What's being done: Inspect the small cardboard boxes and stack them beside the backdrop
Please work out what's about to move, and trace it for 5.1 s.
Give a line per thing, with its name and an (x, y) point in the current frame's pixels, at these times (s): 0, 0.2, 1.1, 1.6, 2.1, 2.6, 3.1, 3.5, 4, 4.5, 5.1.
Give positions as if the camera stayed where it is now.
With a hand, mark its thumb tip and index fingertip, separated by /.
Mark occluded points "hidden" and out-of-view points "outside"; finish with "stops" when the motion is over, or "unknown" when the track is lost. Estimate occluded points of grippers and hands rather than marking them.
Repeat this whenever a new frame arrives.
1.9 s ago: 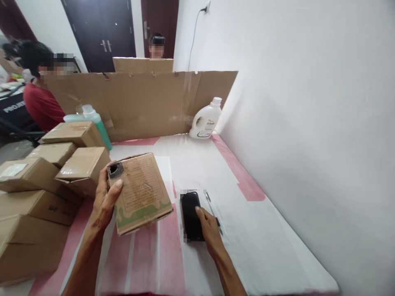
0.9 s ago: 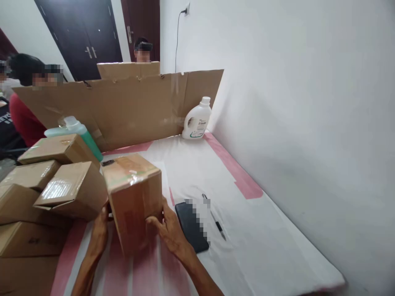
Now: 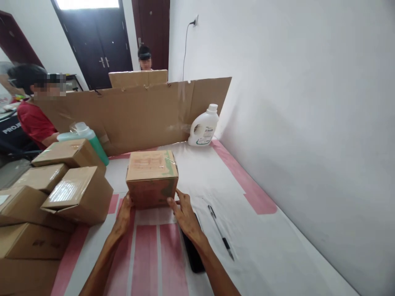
cardboard box with green print: (152, 178) (178, 169) (217, 142) (214, 142) (211, 143) stops
taped cardboard box with torn corner: (80, 195) (80, 195) (80, 195) (80, 195) (80, 195) (96, 203) (123, 223) (125, 243) (139, 282) outside outside
left hand: (129, 194)/(137, 187) (159, 187)/(158, 177) (182, 195)/(182, 190) (107, 231)/(109, 226) (87, 235)/(76, 234) (89, 237)/(78, 231) (127, 255)/(106, 232) (114, 251)/(100, 215) (119, 272)/(122, 230) (141, 263)/(138, 255) (145, 267)/(148, 251)
right hand: (170, 197)/(171, 187) (189, 185)/(188, 181) (214, 151)/(227, 153) unknown

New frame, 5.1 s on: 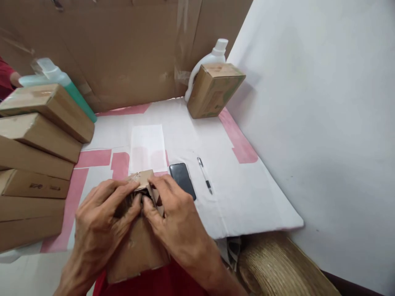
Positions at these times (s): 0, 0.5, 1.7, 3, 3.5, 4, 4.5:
taped cardboard box with torn corner: (137, 232) (145, 234) (145, 213) (146, 220) (146, 220) (144, 222) (142, 225)
black smartphone: (183, 180) (183, 180) (183, 180) (183, 180) (183, 180) (179, 181) (199, 214)
pen with black grip: (205, 175) (205, 175) (237, 167) (251, 174) (202, 173) stops
left hand: (137, 195)/(140, 184) (149, 205)/(153, 194) (129, 184)/(138, 171) (129, 191)/(137, 179) (128, 189)/(135, 177) (127, 192)/(135, 180) (128, 193)/(136, 181)
right hand: (146, 195)/(140, 186) (158, 191)/(149, 200) (207, 170)/(209, 172) (198, 176)/(198, 177) (205, 186)/(206, 188) (173, 187)/(179, 185) (251, 199)/(166, 213)

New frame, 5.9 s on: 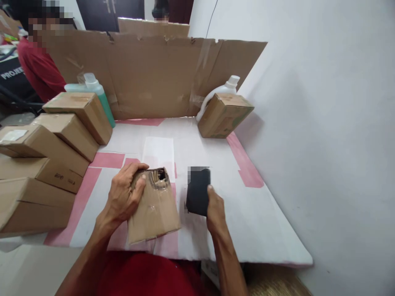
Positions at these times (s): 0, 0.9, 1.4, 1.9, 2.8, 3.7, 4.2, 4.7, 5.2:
taped cardboard box with torn corner: (154, 206) (150, 197) (148, 194) (173, 163) (236, 129) (232, 132) stops
plain cardboard box with blackened corner hole: (32, 207) (32, 207) (32, 207) (32, 207) (32, 207) (24, 213) (135, 178) (157, 163) (162, 153)
black smartphone: (198, 191) (191, 199) stops
right hand: (211, 185)/(200, 194) (177, 218)/(180, 193) (180, 189)/(179, 177) unknown

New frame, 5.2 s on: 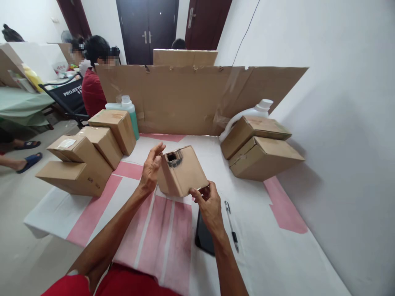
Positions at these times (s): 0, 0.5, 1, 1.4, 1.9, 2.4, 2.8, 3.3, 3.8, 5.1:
plain cardboard box with blackened corner hole: (182, 172) (188, 189) (171, 211) (176, 212) (183, 213) (186, 217) (188, 221) (179, 218) (178, 216) hidden
black smartphone: (204, 234) (204, 234) (204, 234) (204, 234) (204, 234) (204, 234) (204, 234) (204, 234) (208, 216) (169, 242)
pen with black grip: (231, 226) (231, 226) (231, 226) (234, 220) (283, 221) (243, 212) (253, 207) (232, 217) (228, 225) (228, 225)
left hand: (162, 156)/(165, 146) (185, 179)/(182, 161) (174, 182)/(175, 174) (175, 185)/(176, 176) (175, 201)/(173, 174) (177, 205)/(175, 177) (179, 210)/(176, 180) (172, 202)/(169, 177) (171, 202)/(168, 177) unknown
right hand: (190, 187)/(198, 185) (191, 175)/(205, 165) (175, 182)/(188, 180) (231, 210)/(236, 214) (244, 206)/(243, 207) (195, 200)/(194, 201) (206, 188)/(205, 188) (233, 233)/(233, 237) (201, 228)/(212, 228) (190, 229)/(154, 237)

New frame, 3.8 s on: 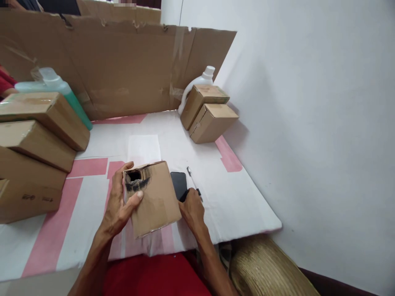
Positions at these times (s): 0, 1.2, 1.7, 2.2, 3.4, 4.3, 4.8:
plain cardboard box with blackened corner hole: (152, 198) hidden hidden (147, 196) (150, 180) (122, 185) (232, 148)
black smartphone: (179, 186) (131, 243) (141, 241) (191, 198) (177, 197) stops
right hand: (176, 197)/(185, 193) (160, 210)/(123, 237) (165, 216)/(129, 233) (211, 190)/(173, 193) (161, 203)/(161, 187) (159, 196)/(154, 188) (240, 164)/(228, 157)

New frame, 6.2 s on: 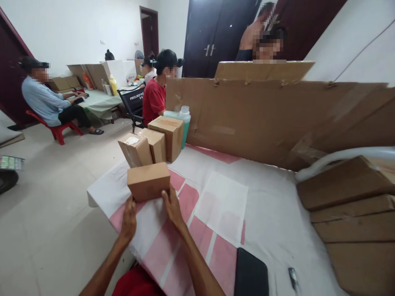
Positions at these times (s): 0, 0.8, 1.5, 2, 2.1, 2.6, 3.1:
flat cardboard box with black text: (149, 182) (242, 213) (211, 254) (207, 260) (211, 263) (228, 275) (222, 268)
pen with black grip: (294, 281) (294, 281) (294, 281) (294, 281) (294, 281) (294, 281) outside
right hand: (164, 191)/(164, 183) (255, 233)/(231, 222) (238, 231)/(235, 250) (203, 222)/(209, 218) (205, 224)/(209, 222) (251, 251)/(259, 244) (306, 294)/outside

